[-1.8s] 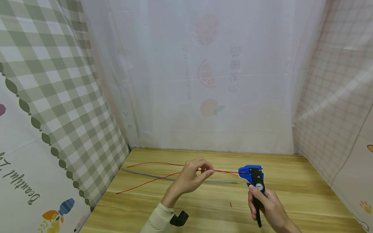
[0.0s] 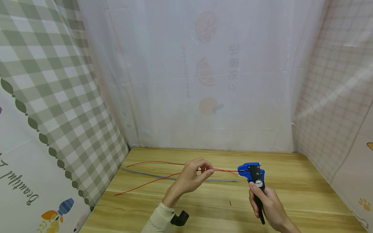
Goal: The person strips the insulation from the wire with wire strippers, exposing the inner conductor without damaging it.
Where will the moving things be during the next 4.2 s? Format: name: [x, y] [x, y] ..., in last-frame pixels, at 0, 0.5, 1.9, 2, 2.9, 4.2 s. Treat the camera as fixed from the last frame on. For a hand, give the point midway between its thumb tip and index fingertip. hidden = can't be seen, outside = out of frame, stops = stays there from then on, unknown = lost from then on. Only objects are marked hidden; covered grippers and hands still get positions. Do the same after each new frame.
blue and black wire stripper: [258, 180] [258, 179] [258, 179] [258, 179] [262, 179] [270, 179]
right hand: [256, 193] [257, 192] [257, 192] [257, 192] [259, 191] [263, 187]

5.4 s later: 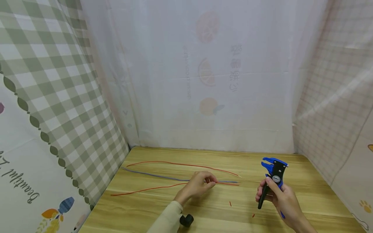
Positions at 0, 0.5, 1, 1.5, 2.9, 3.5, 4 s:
blue and black wire stripper: [276, 177] [276, 177] [275, 178] [273, 179] [272, 182] [266, 183] [265, 184]
right hand: [269, 184] [269, 184] [269, 184] [267, 187] [277, 187] [270, 191] [269, 191]

